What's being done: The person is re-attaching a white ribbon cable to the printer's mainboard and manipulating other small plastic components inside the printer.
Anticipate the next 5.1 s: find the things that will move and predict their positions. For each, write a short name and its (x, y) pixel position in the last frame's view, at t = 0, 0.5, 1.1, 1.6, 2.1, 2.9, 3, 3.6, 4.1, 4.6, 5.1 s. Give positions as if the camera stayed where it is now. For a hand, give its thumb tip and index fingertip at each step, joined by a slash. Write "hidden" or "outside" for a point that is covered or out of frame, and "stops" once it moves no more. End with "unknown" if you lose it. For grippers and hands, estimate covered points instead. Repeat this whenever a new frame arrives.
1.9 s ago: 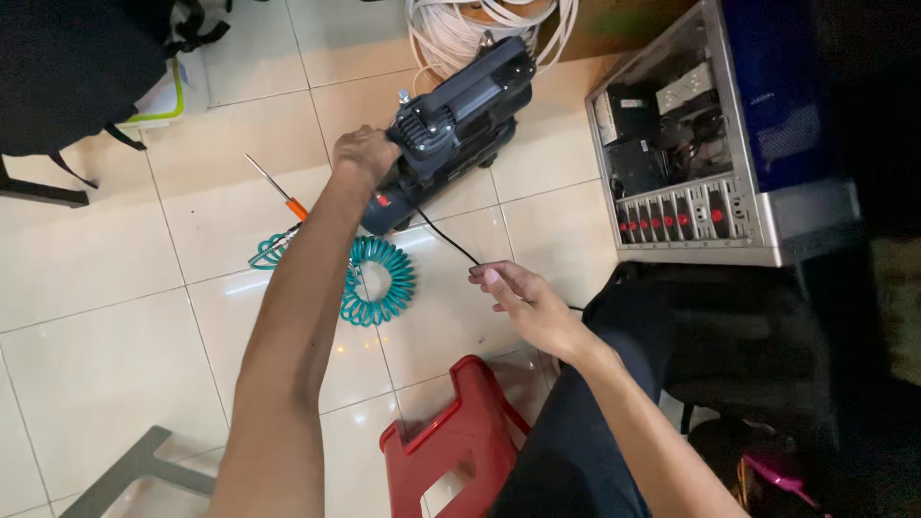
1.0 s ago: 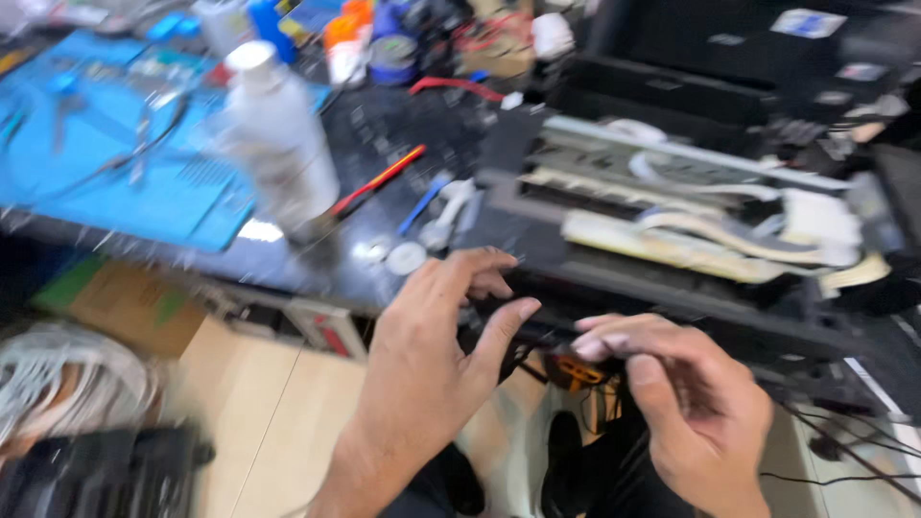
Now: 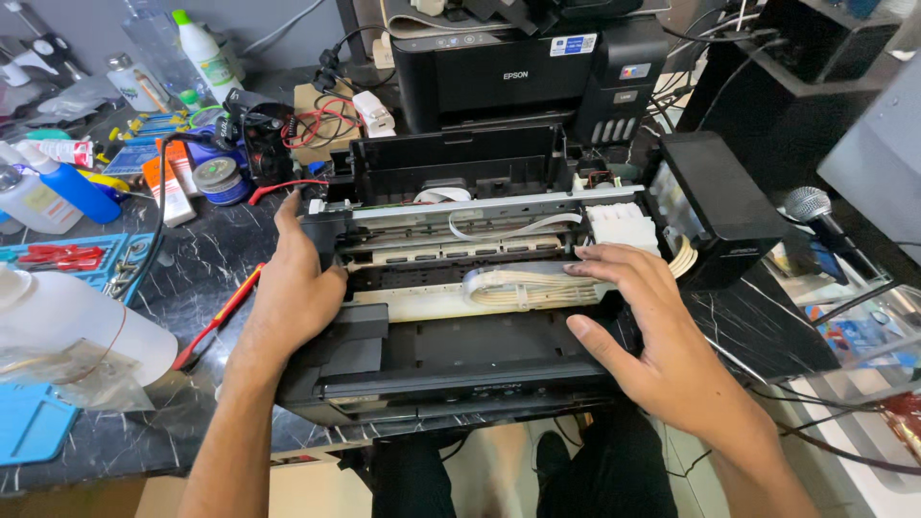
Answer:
opened black printer: (482, 281) (492, 275) (500, 217) (489, 150) (477, 215) (490, 284) (471, 216) (465, 216) (446, 163) (431, 161) (423, 176)
left hand: (334, 280)/(301, 203) (426, 216)/(429, 177) (456, 185)/(472, 182) (429, 139)/(425, 131) (412, 190)/(419, 170) (382, 130)/(376, 115) (393, 154)/(392, 129) (387, 166)/(403, 144) (329, 195)/(303, 177) (317, 189)/(308, 181) (313, 192)/(313, 185)
right hand: (578, 330)/(568, 281) (523, 238)/(516, 203) (533, 218)/(513, 228) (547, 177)/(547, 159) (506, 221)/(512, 218) (540, 238)/(527, 235) (539, 233)/(529, 235) (503, 229)/(518, 225) (468, 203)/(463, 190) (437, 194)/(425, 200) (445, 213)/(432, 215)

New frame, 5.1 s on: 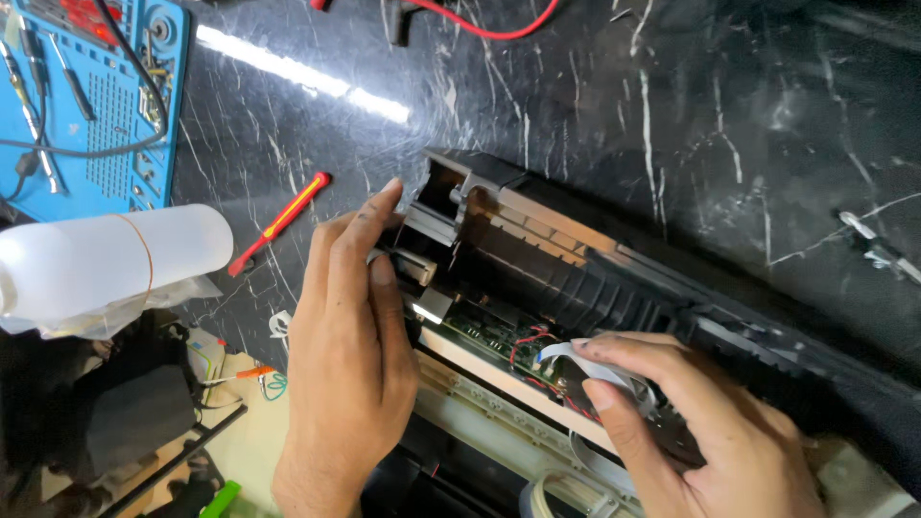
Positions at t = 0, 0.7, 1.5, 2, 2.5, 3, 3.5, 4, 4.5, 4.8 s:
opened black printer: (590, 410) (591, 380) (593, 367) (590, 372) (590, 366) (588, 369) (594, 379) stops
left hand: (377, 270)/(396, 193) (376, 270)/(364, 195) (360, 253)/(363, 236) (351, 264)/(359, 248) (348, 254)/(361, 237) (422, 355)/(338, 272) (386, 379)/(343, 286) (489, 369)/(444, 298) (492, 383)/(447, 298) (431, 332)/(447, 295)
right hand: (604, 388)/(587, 356) (605, 401)/(612, 345) (585, 430)/(607, 389) (617, 450)/(620, 391) (613, 415)/(630, 376) (607, 387)/(618, 353) (603, 361)/(615, 353) (603, 364)/(614, 355) (597, 366)/(616, 357) (594, 366)/(613, 359)

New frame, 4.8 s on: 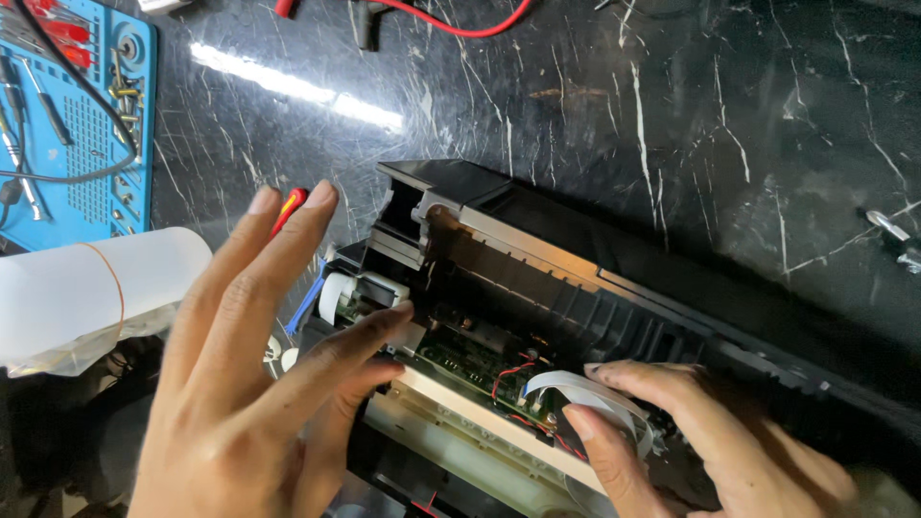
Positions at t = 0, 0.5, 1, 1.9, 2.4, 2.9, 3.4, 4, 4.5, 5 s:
opened black printer: (583, 410) (598, 391) (590, 393) (589, 393) (583, 385) (581, 404) (586, 393) (579, 398) (575, 323) (588, 392)
left hand: (395, 366)/(414, 322) (415, 334)/(419, 276) (425, 296)/(426, 311) (401, 301)/(417, 313) (419, 310)/(422, 313) (431, 391)/(427, 326) (430, 336)/(430, 309) (420, 369)/(360, 212) (385, 369)/(371, 252) (424, 390)/(381, 271)
right hand: (586, 391)/(607, 383) (578, 411)/(591, 378) (574, 453)/(580, 395) (591, 463)/(588, 407) (591, 416)/(608, 378) (594, 404)/(618, 374) (593, 428)/(611, 390) (600, 460)/(593, 441) unknown

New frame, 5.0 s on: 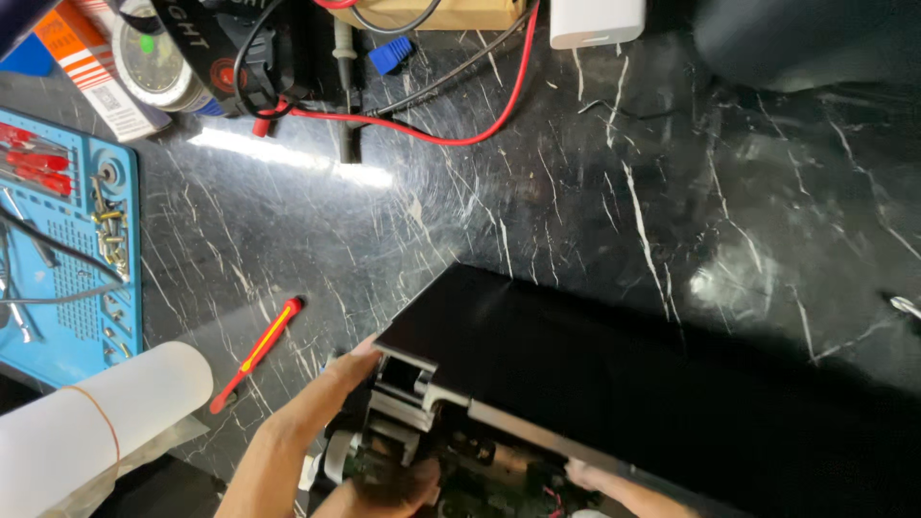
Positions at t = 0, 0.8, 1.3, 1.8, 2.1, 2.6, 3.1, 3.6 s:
opened black printer: (612, 460) (613, 483) outside outside (628, 508) (629, 477) (617, 497) (607, 509)
left hand: (441, 489)/(383, 362) (426, 499)/(428, 501) outside outside/(424, 506) (404, 465)/(420, 401) (406, 440)/(369, 370) outside/(433, 452) outside/(355, 455)
right hand: outside/(575, 471) (541, 392)/(524, 394) outside/(574, 433) outside/(596, 420) outside/(575, 426) (598, 500)/(607, 517) outside/(563, 466) outside/(585, 428)

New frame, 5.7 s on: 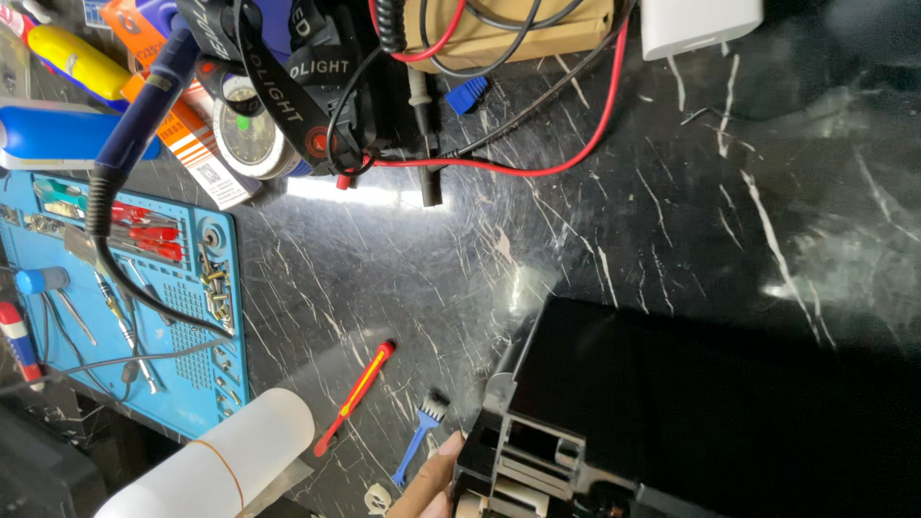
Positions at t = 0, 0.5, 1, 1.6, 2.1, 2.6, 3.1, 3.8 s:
opened black printer: hidden (705, 481) outside outside outside outside outside outside

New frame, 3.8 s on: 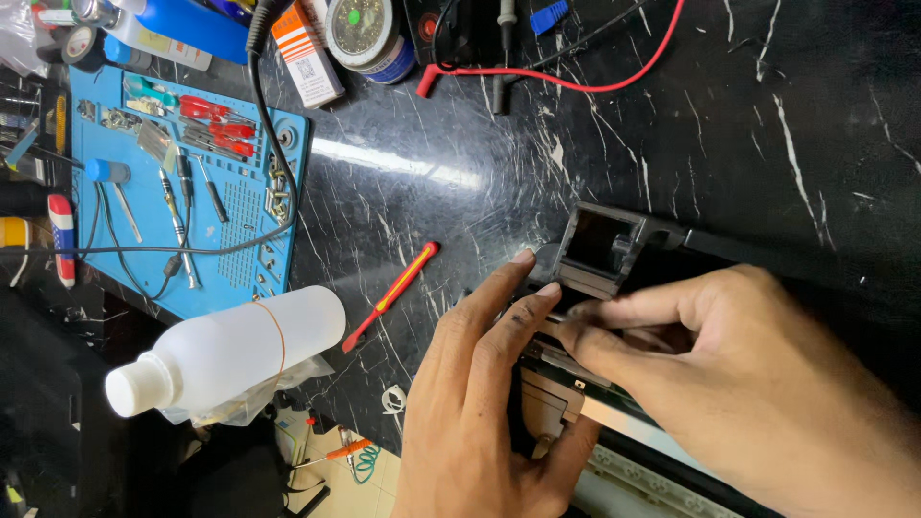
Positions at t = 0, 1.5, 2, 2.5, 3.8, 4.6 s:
opened black printer: (719, 424) (783, 463) outside outside (795, 465) (740, 449)
left hand: (596, 404)/(553, 300) (605, 404)/(528, 297) (685, 512)/(611, 364) outside outside/(878, 487) (832, 464)/(810, 388)
right hand: (572, 345)/(557, 383) (607, 324)/(627, 374) outside outside outside outside

